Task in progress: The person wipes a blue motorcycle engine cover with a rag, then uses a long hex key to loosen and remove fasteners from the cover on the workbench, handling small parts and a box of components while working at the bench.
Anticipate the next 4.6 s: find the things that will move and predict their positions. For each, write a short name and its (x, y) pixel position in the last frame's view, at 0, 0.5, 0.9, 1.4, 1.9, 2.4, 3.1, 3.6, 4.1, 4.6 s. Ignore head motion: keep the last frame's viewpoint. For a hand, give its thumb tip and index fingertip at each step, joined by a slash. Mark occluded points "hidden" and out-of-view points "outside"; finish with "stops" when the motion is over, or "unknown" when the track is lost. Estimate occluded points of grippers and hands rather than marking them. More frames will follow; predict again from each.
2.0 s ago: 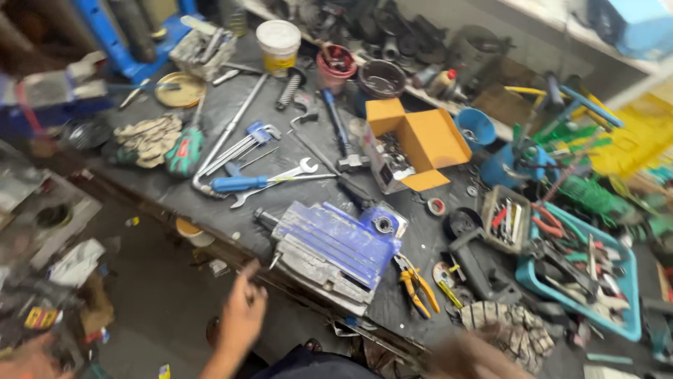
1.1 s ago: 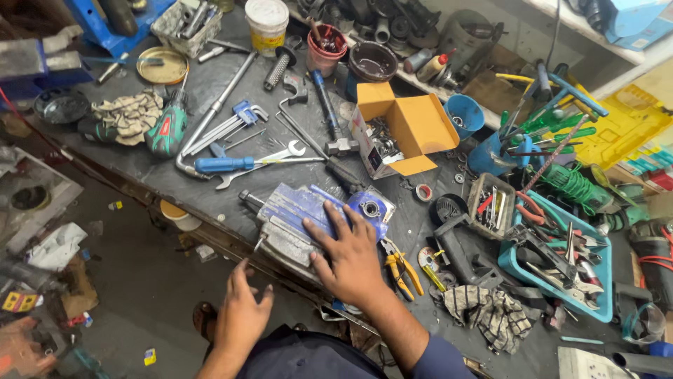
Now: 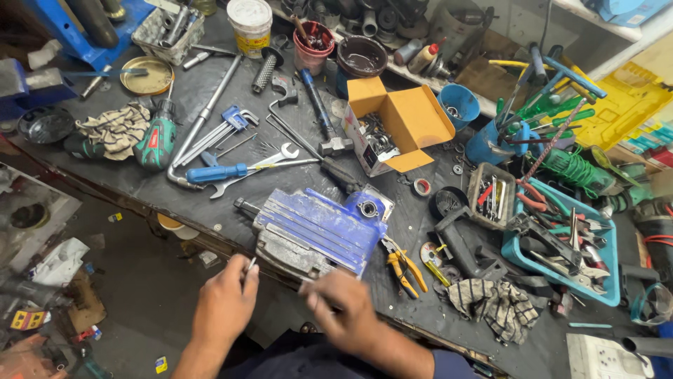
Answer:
long silver hex key: (250, 266) (243, 293) (244, 288) (240, 291) (242, 292) (243, 292) (242, 294) (245, 292) (242, 291) (244, 286)
left hand: (255, 265)/(246, 268) (226, 340)/(221, 336) (232, 333)/(227, 335) (206, 322)/(225, 331) (212, 336)/(204, 322) (232, 337)/(219, 328) (213, 327)/(233, 328) (237, 336)/(246, 338) (208, 323)/(227, 326) (224, 327)/(231, 328)
right hand: (307, 296)/(302, 284) (255, 279)/(241, 284) (253, 277)/(243, 281) (248, 286)/(238, 283) (240, 293)/(235, 288) (242, 294)/(237, 288) (243, 287)/(240, 285) (243, 285)/(240, 284) (244, 282)/(240, 282) (243, 278)/(238, 278)

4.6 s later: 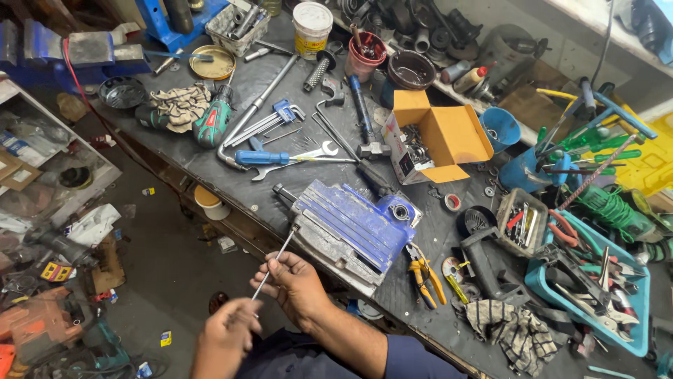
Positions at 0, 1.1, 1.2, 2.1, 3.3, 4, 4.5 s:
left hand: (248, 303)/(252, 306) (257, 314)/(247, 301) (251, 307)/(242, 301) (244, 323)/(232, 299) (228, 297)/(241, 313) (260, 324)/(234, 291) (252, 295)/(245, 290)

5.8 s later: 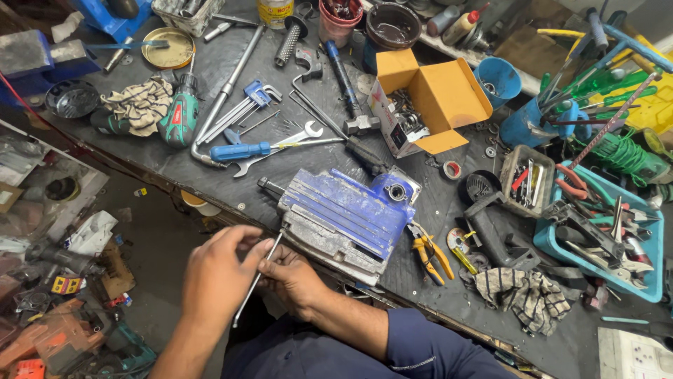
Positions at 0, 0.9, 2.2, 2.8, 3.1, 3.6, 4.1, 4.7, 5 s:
long silver hex key: (256, 281) (264, 268) (283, 292) (343, 315) (278, 273) (291, 302) (303, 319) (335, 306) (336, 297)
left hand: (267, 243)/(256, 238) (275, 240)/(274, 240) (412, 124)/(393, 110) (330, 335)/(328, 274) (276, 290)/(277, 282) (300, 305)/(298, 295) (306, 327)/(311, 313) (333, 309)/(340, 304) (338, 302)/(340, 295)
right hand: (261, 260)/(265, 263) (255, 279)/(241, 274) (270, 322)/(268, 319) (337, 323)/(337, 308) (389, 278)/(389, 277) (375, 299)/(375, 293) (338, 250)/(330, 212) (347, 294)/(374, 256) (343, 284)/(372, 255)

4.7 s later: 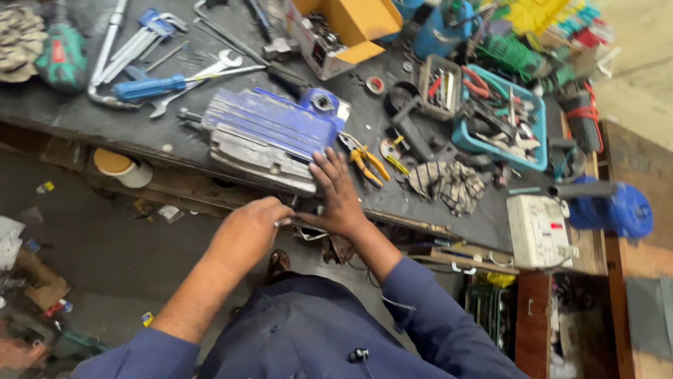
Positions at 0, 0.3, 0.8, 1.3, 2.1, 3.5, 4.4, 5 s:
blue and grey metal engine cover: (271, 137) (271, 137) (263, 138) (255, 127) (259, 90) (265, 81) (262, 84) (260, 93)
long silver hex key: (284, 219) (283, 211) (204, 177) (178, 158) (171, 116) (286, 119) (293, 115) (255, 157)
left hand: (282, 222)/(289, 217) (286, 215)/(287, 209) (197, 160)/(198, 148) (172, 133)/(192, 138) (198, 141)/(173, 114) (265, 125)/(274, 109) (279, 130)/(284, 116) (238, 161)/(219, 170)
right hand: (295, 211)/(311, 165) (290, 205)/(310, 166) (305, 200)/(296, 160) (297, 173)/(293, 108) (284, 145)/(305, 70) (278, 146)/(302, 68) (278, 144)/(302, 70) (279, 151)/(306, 74)

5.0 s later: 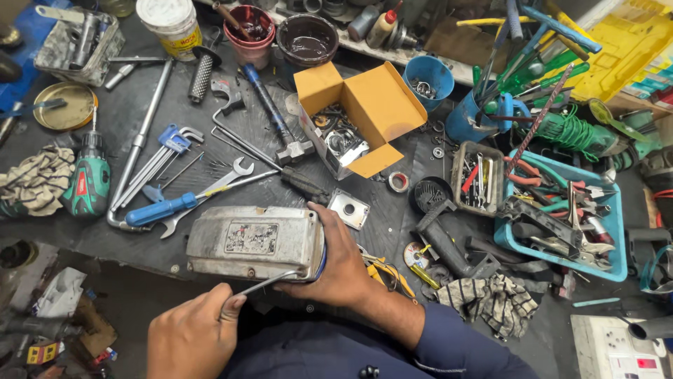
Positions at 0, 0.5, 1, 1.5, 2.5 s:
blue and grey metal engine cover: (257, 242) (255, 246) (284, 253) (256, 242) (255, 246)
long silver hex key: (261, 285) (291, 331) (302, 217) (270, 309) (345, 333)
left hand: (240, 296)/(221, 305) outside/(296, 361) (310, 235)/(311, 207) (269, 363)/(243, 349) outside/(310, 337)

